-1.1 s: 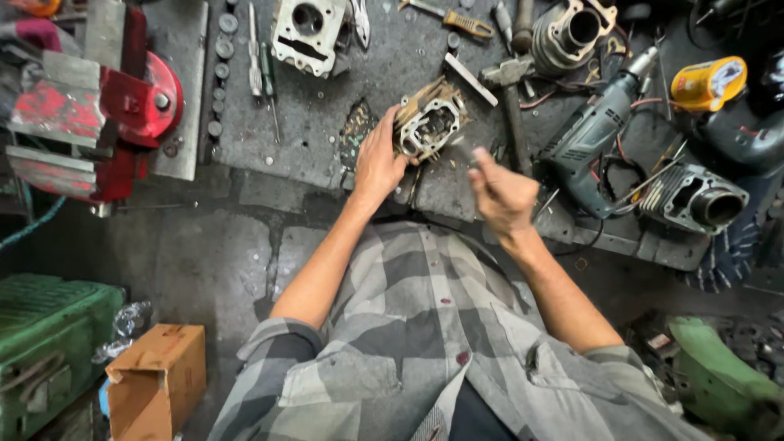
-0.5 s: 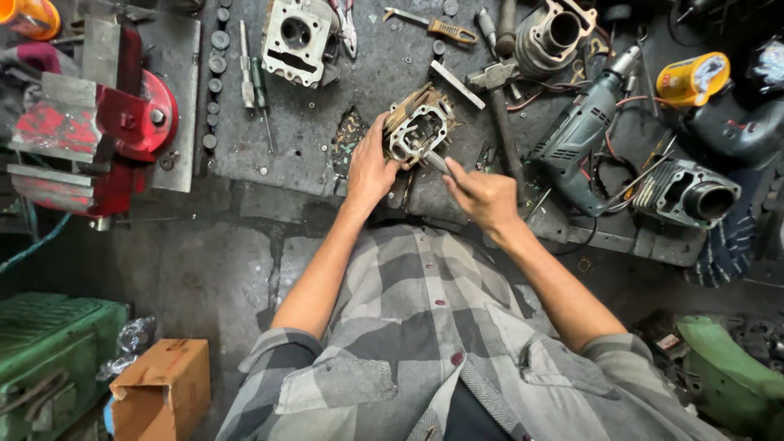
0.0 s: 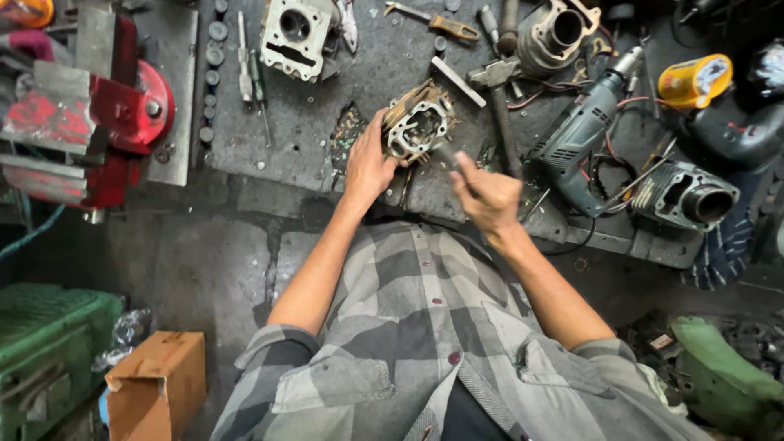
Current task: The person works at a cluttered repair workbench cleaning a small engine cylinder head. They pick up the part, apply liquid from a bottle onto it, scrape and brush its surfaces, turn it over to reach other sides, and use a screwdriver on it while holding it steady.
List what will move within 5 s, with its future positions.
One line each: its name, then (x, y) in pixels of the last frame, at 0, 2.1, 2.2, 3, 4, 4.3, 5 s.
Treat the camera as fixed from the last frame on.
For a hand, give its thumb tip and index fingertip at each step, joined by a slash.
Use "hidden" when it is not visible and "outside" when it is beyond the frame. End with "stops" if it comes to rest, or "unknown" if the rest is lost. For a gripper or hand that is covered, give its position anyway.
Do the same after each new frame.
grimy finned cylinder head with pipe: (418, 124) (400, 132) (400, 134) (405, 123) (400, 117) (394, 122) (388, 118)
scraper with yellow-brown handle: (437, 22) (437, 22) (407, 59) (496, 112) (423, 141) (416, 142) (423, 124)
left hand: (401, 161)/(380, 110) (390, 165)/(364, 112) (388, 162)/(365, 111) (387, 142)/(357, 106) (400, 156)/(380, 78) (392, 155)/(364, 82) (404, 130)/(384, 75)
right hand: (452, 174)/(456, 157) (413, 14)/outside (402, 38)/(407, 8) (486, 124)/(487, 99) (404, 163)/(415, 157) (396, 166)/(406, 157) (399, 143)/(408, 140)

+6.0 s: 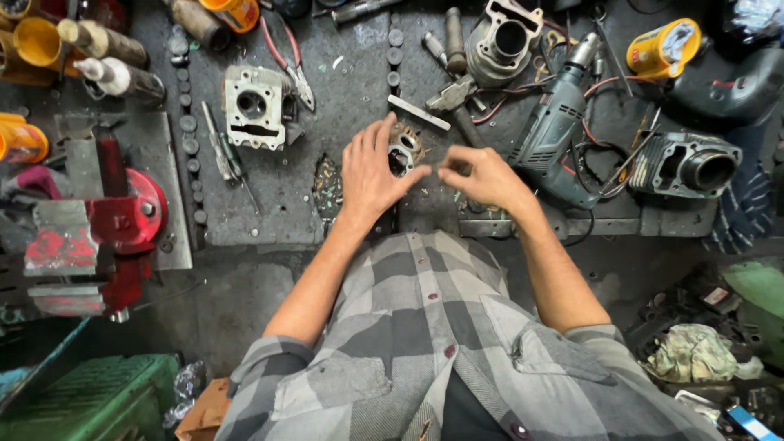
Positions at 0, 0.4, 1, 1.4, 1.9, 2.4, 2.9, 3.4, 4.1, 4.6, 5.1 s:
grimy finned cylinder head with pipe: (403, 151) (400, 161) (402, 163) (405, 163) (412, 154) (413, 154) (411, 148) (398, 162) (395, 163) (414, 185) (411, 198)
scraper with yellow-brown handle: (452, 168) (451, 184) (455, 184) (473, 150) (457, 182) (457, 179) (457, 162) (447, 146) (475, 131) (514, 165) (507, 167)
left hand: (429, 171)/(389, 115) (427, 198)/(380, 134) (420, 197)/(383, 135) (423, 201)/(388, 137) (432, 176)/(400, 132) (435, 176)/(408, 135) (437, 159)/(405, 126) (408, 209)/(355, 155) (409, 193)/(360, 157) (385, 186)/(403, 195) (366, 221)/(380, 166)
right hand: (442, 173)/(448, 168) (443, 184)/(450, 177) (445, 189)/(450, 182) (466, 153)/(471, 152) (444, 185)/(453, 177) (445, 182)/(456, 176) (447, 167)/(458, 160) (445, 160)/(452, 147) (472, 134)/(472, 126) (508, 165)/(505, 160) (502, 166)/(498, 163)

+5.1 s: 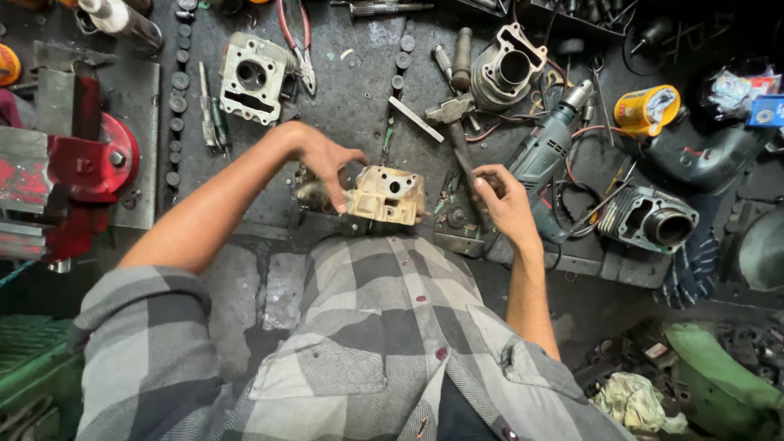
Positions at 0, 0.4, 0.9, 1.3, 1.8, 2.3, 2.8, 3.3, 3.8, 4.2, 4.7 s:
grimy finned cylinder head with pipe: (385, 196) (366, 166) (365, 177) stops
scraper with yellow-brown handle: (483, 183) (464, 173) (382, 214) (398, 199) (396, 201) (412, 184) (399, 202) (404, 194) (401, 201) (405, 197) (409, 189)
left hand: (335, 211)/(360, 161) (358, 65)/(353, 37) (359, 152)/(369, 141) (354, 153)/(372, 147) stops
right hand: (479, 181)/(475, 177) (464, 175)/(455, 177) (378, 214)/(391, 211) (390, 204)/(407, 207) (388, 199)/(411, 200) (396, 192)/(421, 190) (393, 198)/(414, 197) (392, 202)/(416, 200) (394, 203)/(421, 199) (394, 198)/(418, 200) (400, 192)/(424, 195)

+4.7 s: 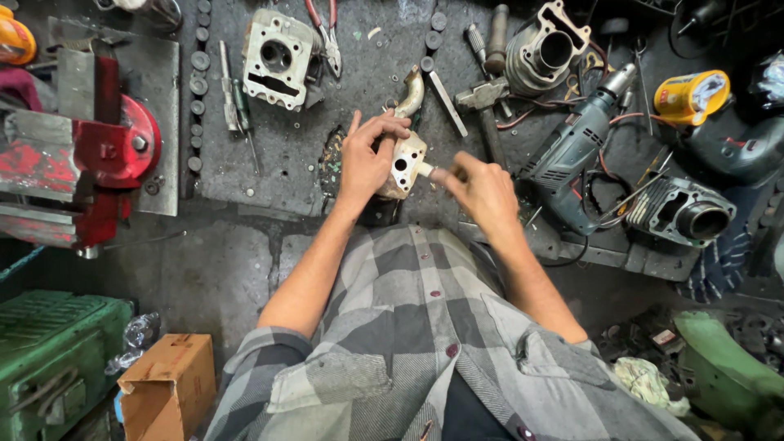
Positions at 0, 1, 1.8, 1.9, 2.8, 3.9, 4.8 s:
grimy finned cylinder head with pipe: (402, 162) (401, 163) (401, 163) (401, 163) (399, 158) (362, 161) (401, 135)
scraper with yellow-brown handle: (441, 175) (426, 171) (421, 159) (424, 158) (441, 147) (480, 163) (493, 143)
left hand: (390, 135)/(404, 136) (393, 132)/(402, 132) (394, 132)/(403, 131) (393, 133)/(401, 130) (392, 129)/(396, 112) (338, 155)/(357, 140) (383, 161)/(398, 193)
right hand: (433, 177)/(456, 181) (413, 185)/(426, 172) (409, 167)/(430, 159) (409, 162)/(435, 154) (423, 155)/(450, 160) (476, 161)/(482, 168) (496, 146)/(496, 158)

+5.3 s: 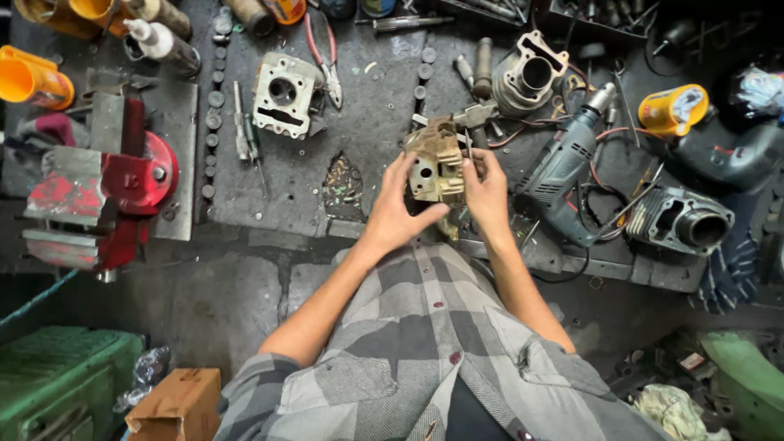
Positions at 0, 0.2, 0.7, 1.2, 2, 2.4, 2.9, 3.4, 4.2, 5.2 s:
grimy finned cylinder head with pipe: (435, 165) (432, 164) (412, 151) (377, 162) (400, 183) stops
scraper with yellow-brown handle: (469, 149) (462, 158) (433, 168) (447, 169) (461, 165) (457, 161) (447, 158) (440, 159) (447, 183) (441, 169)
left hand: (442, 209)/(405, 151) (448, 211)/(411, 140) (404, 181)/(361, 145) (362, 181)/(358, 175) (382, 177)/(371, 155) stops
right hand: (465, 160)/(465, 153) (455, 164)/(457, 161) (427, 172)/(424, 173) (448, 146)/(440, 146) (448, 179)/(450, 163) (455, 179)/(455, 165) (437, 183)/(440, 168) (428, 178)/(431, 161) (436, 198)/(440, 183) (429, 179)/(431, 165)

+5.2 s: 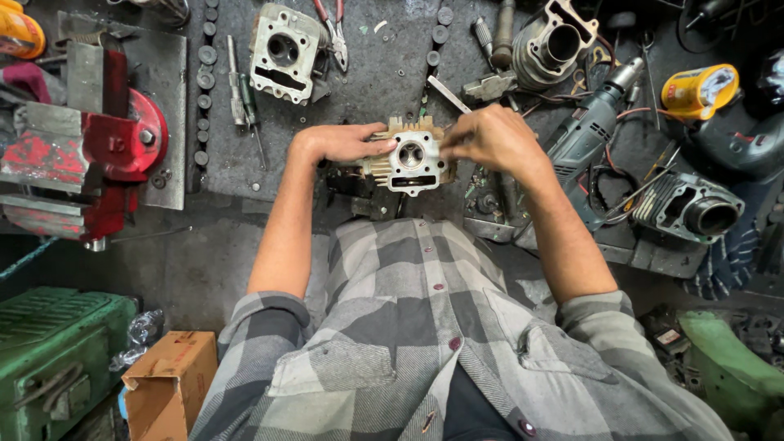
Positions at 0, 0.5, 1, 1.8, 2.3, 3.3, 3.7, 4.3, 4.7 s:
grimy finned cylinder head with pipe: (409, 158) (409, 158) (409, 157) (409, 157) (409, 156) (421, 156) (418, 155) (424, 154) (426, 154)
scraper with yellow-brown handle: (456, 143) (456, 145) (455, 137) (455, 136) (462, 146) (463, 167) (458, 165) (463, 178) (457, 174)
left hand: (392, 145)/(380, 126) (392, 146)/(382, 127) (392, 146)/(379, 123) (394, 146)/(382, 126) (394, 146)/(381, 125) (398, 161)/(376, 150) (397, 161)/(375, 150) (402, 164)/(383, 155) (401, 168)/(385, 154)
right hand: (443, 153)/(444, 139) (441, 156)/(445, 140) (445, 151)/(444, 135) (445, 147)/(443, 137) (458, 159)/(452, 146) (441, 163)/(445, 157) (439, 165)/(441, 163) (439, 173)/(448, 170) (436, 173)/(439, 170)

